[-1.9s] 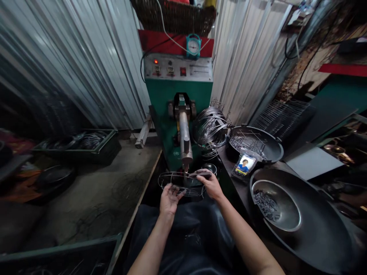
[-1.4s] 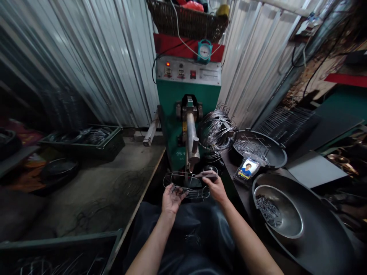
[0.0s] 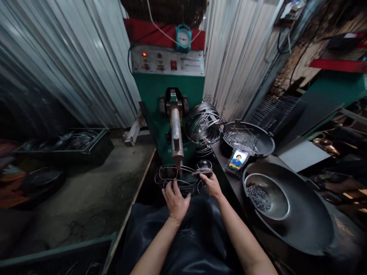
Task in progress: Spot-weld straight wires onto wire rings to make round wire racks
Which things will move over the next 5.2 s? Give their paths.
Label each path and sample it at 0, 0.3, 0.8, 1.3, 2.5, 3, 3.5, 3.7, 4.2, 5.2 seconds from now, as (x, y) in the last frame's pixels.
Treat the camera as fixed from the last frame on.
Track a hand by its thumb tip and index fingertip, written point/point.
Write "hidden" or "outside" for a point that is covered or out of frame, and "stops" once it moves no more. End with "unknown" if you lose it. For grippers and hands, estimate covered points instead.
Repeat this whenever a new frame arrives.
small grey cloth: (205, 173) (205, 176) (204, 176) (203, 177) (192, 171) (190, 165) (202, 169) (196, 169) (190, 164) (214, 176)
left hand: (190, 193)/(178, 181) (188, 188)/(176, 178) (190, 195)/(181, 184) (193, 194)/(185, 191) (180, 185)/(174, 184) (180, 179)/(175, 179) (173, 181)/(167, 182) (168, 181)/(164, 182) (168, 175)/(166, 178) (182, 181)/(178, 181)
right hand: (201, 174)/(200, 171) (200, 177)/(200, 174) (198, 178)/(199, 175) (197, 180)/(198, 176) (185, 174)/(187, 171) (184, 169)/(185, 166) (199, 172)/(199, 169) (190, 173)/(191, 170) (184, 167)/(185, 166) (209, 178)/(209, 175)

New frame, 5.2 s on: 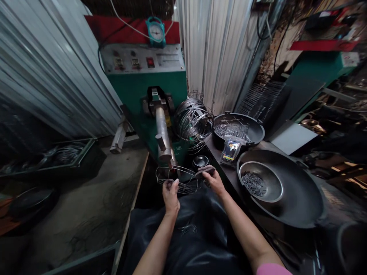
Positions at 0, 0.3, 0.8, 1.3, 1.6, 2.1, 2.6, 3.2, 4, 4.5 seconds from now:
round wire rack: (178, 180) (180, 182) (177, 185) (174, 185) (173, 184) (169, 180) (168, 178) (169, 176) (174, 179) (171, 186)
small grey cloth: (206, 170) (196, 169) (186, 167) (186, 169) (186, 172) (186, 169) (181, 166) (180, 162) (199, 166) (188, 171)
left hand: (176, 180)/(172, 180) (170, 182)/(170, 183) (164, 182)/(166, 182) (162, 181)/(163, 183) (162, 181)/(163, 184) (163, 179)/(161, 183) (164, 177)/(162, 182) (164, 175)/(162, 180) (158, 181)/(163, 186) (154, 189)/(160, 193)
right hand: (202, 172)/(201, 170) (190, 175)/(190, 172) (180, 176)/(182, 173) (179, 176)/(180, 172) (182, 180)/(181, 176) (182, 175)/(182, 172) (177, 170)/(177, 168) (175, 167)/(176, 164) (194, 169)/(197, 165) (182, 177)/(183, 175)

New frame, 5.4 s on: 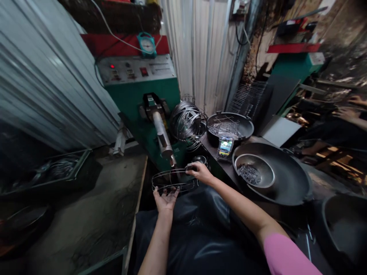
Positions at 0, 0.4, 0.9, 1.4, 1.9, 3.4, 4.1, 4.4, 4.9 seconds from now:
round wire rack: (175, 181) (174, 174) (173, 174) (172, 172) (174, 175) (175, 176) (172, 174) (173, 175) (174, 171)
small grey cloth: (192, 168) (191, 162) (186, 163) (184, 161) (183, 162) (209, 182) stops
left hand: (158, 187)/(164, 191) (160, 179)/(166, 180) (161, 179)/(164, 180) (160, 179)/(164, 179) (159, 178)/(165, 182) (175, 181)/(166, 182) (172, 180)/(164, 180) stops
right hand: (186, 172)/(186, 171) (186, 166)/(185, 164) (181, 166)/(179, 163) (178, 163)/(178, 162) (178, 163)/(178, 163) (206, 183)/(206, 182) stops

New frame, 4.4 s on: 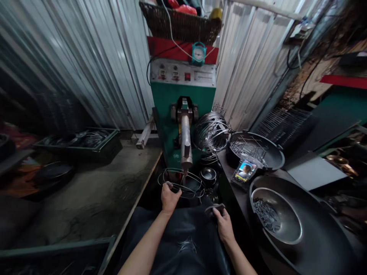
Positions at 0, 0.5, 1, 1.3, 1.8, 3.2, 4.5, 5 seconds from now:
round wire rack: (181, 183) (183, 180) (183, 179) (181, 180) (172, 204) (171, 227) (166, 218) (167, 215)
small grey cloth: (216, 209) (219, 207) (218, 208) (221, 214) outside hidden hidden hidden
left hand: (179, 187)/(172, 185) (179, 186)/(172, 183) (181, 184)/(173, 181) (178, 186)/(171, 182) (172, 210)/(163, 191) (162, 214)/(154, 196) (145, 242)/(144, 240) (144, 239)/(145, 237)
right hand: (215, 207)/(213, 205) (216, 208)/(215, 205) (215, 210)/(215, 206) (223, 215)/(220, 211) outside (195, 236)/(194, 232) (192, 243)/(189, 233) (191, 238)/(189, 231)

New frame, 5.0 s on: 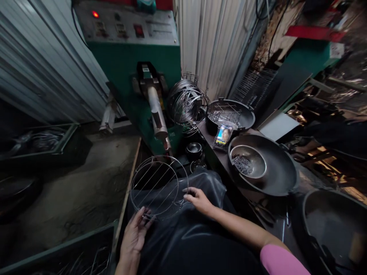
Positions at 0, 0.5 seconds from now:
left hand: (143, 210)/(143, 209) (156, 205)/(152, 205)

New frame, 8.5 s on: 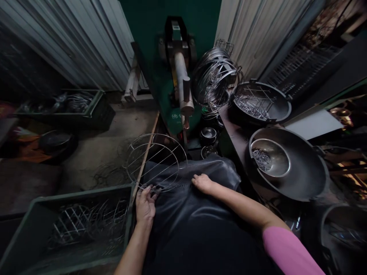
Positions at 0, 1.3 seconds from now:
round wire rack: (157, 162) (168, 165)
handful of short wire pieces: (194, 181) (198, 190)
left hand: (149, 188)/(147, 187) (151, 186)/(141, 177)
right hand: (196, 183)/(194, 183) (214, 183)/(213, 182)

